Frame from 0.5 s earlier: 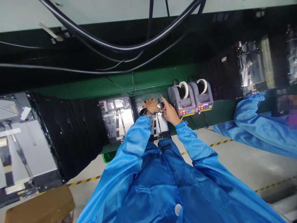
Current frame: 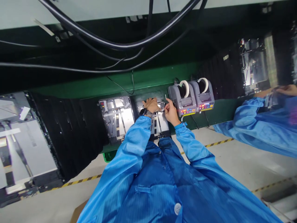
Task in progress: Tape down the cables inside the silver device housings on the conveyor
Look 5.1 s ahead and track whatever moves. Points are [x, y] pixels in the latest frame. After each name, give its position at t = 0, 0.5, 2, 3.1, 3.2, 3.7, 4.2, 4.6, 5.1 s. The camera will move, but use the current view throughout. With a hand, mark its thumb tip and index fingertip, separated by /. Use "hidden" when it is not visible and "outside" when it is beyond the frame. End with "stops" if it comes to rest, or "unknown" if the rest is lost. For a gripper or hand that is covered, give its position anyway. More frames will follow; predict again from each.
left hand: [163, 110]/[157, 102] [163, 110]/[157, 103] [151, 124]/[144, 115] [152, 123]/[147, 114] [152, 122]/[147, 114] [145, 114]/[142, 110] [146, 113]/[144, 110] [146, 112]/[143, 109] [147, 113]/[143, 106]
right hand: [166, 109]/[166, 98] [164, 109]/[169, 99] [152, 116]/[147, 108] [150, 111]/[142, 107] [149, 111]/[143, 107] [151, 111]/[144, 106] [151, 111]/[145, 106] [151, 117]/[149, 114] [153, 117]/[149, 114]

